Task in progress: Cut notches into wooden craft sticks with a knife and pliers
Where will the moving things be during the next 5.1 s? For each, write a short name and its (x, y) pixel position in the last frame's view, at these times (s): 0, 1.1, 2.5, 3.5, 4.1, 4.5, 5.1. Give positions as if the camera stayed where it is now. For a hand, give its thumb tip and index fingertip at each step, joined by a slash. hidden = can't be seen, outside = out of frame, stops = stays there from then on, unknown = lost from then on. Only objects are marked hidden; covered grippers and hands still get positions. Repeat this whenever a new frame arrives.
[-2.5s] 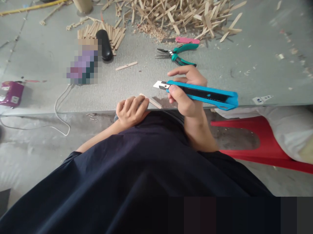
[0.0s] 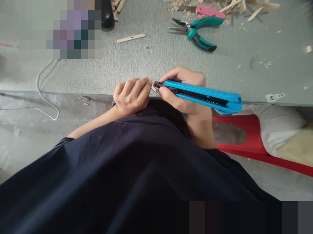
blue utility knife: (198, 96) (192, 103) (191, 107) (194, 108) (193, 109) (195, 109) (199, 108)
right hand: (159, 90)/(158, 88) (160, 95)/(158, 91) (157, 100)/(159, 93) (156, 101)/(160, 95) (155, 101)/(158, 96) (157, 102)/(160, 96) (162, 100)/(163, 95)

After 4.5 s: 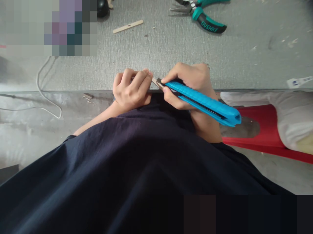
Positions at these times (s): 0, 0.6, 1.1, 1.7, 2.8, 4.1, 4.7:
blue utility knife: (200, 101) (205, 98) (208, 93) (203, 93) (199, 97) (216, 94) (210, 95)
right hand: (158, 95)/(161, 88) (164, 93)/(164, 87) (163, 89)/(167, 83) (162, 89)/(162, 83) (160, 92)/(161, 86) (165, 89)/(170, 84) (156, 86)/(166, 81)

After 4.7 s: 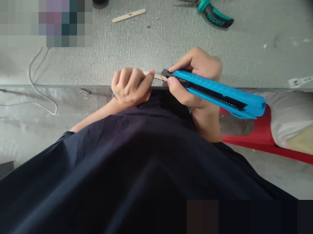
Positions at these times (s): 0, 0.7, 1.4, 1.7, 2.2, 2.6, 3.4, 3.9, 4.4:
blue utility knife: (214, 92) (219, 90) (215, 89) (214, 89) (215, 88) (219, 85) (224, 76) (226, 73) (226, 76)
left hand: (151, 84)/(151, 72) (148, 85)/(145, 80) (153, 84)/(151, 79) (152, 85)/(151, 81) (151, 82)/(149, 83) (153, 81)/(149, 83) (150, 83)/(154, 68) stops
right hand: (158, 82)/(168, 77) (165, 76)/(175, 73) (157, 79)/(169, 76) (155, 80)/(171, 77) (157, 81)/(172, 77) (162, 79)/(171, 76) (169, 79)/(169, 73) (169, 78)/(165, 72) (170, 77)/(165, 77)

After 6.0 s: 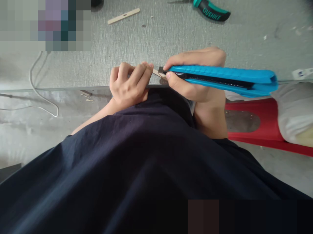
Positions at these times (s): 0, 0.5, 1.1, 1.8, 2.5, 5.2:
blue utility knife: (219, 78) (219, 79) (199, 90) (207, 88) (203, 87) (198, 77)
wooden craft stick: (156, 72) (156, 72) (154, 73) (156, 72) (156, 72) (149, 76)
left hand: (149, 84)/(151, 66) (149, 84)/(150, 67) (148, 83)/(148, 77) (151, 82)/(147, 73) (150, 83)/(148, 74) unknown
right hand: (164, 78)/(163, 78) (162, 79)/(164, 77) (155, 82)/(161, 76) (160, 77)/(165, 76) (158, 77)/(163, 76) (155, 73)/(164, 71)

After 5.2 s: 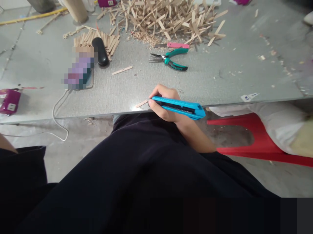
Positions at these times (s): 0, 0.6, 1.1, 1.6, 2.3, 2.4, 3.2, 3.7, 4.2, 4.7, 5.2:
blue utility knife: (176, 106) (178, 103) (180, 101) (204, 68) (183, 97) (183, 97) (183, 98) (175, 99) (168, 106) (179, 104) (179, 104)
wooden craft stick: (144, 103) (144, 103) (143, 104) (150, 102) (151, 103) stops

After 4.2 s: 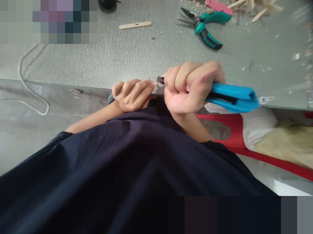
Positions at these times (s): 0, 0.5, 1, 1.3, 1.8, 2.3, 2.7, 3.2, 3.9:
blue utility knife: (208, 91) (212, 91) (211, 90) (211, 91) (211, 92) (210, 93) (206, 96) (228, 95) (229, 84)
right hand: (213, 62)/(186, 88) (251, 92)/(194, 88) (234, 89)/(187, 86) (230, 88)/(184, 84) (239, 83)/(187, 90) (250, 76)/(189, 92) (219, 85)/(182, 95) (260, 65)/(197, 87) (275, 67)/(197, 85)

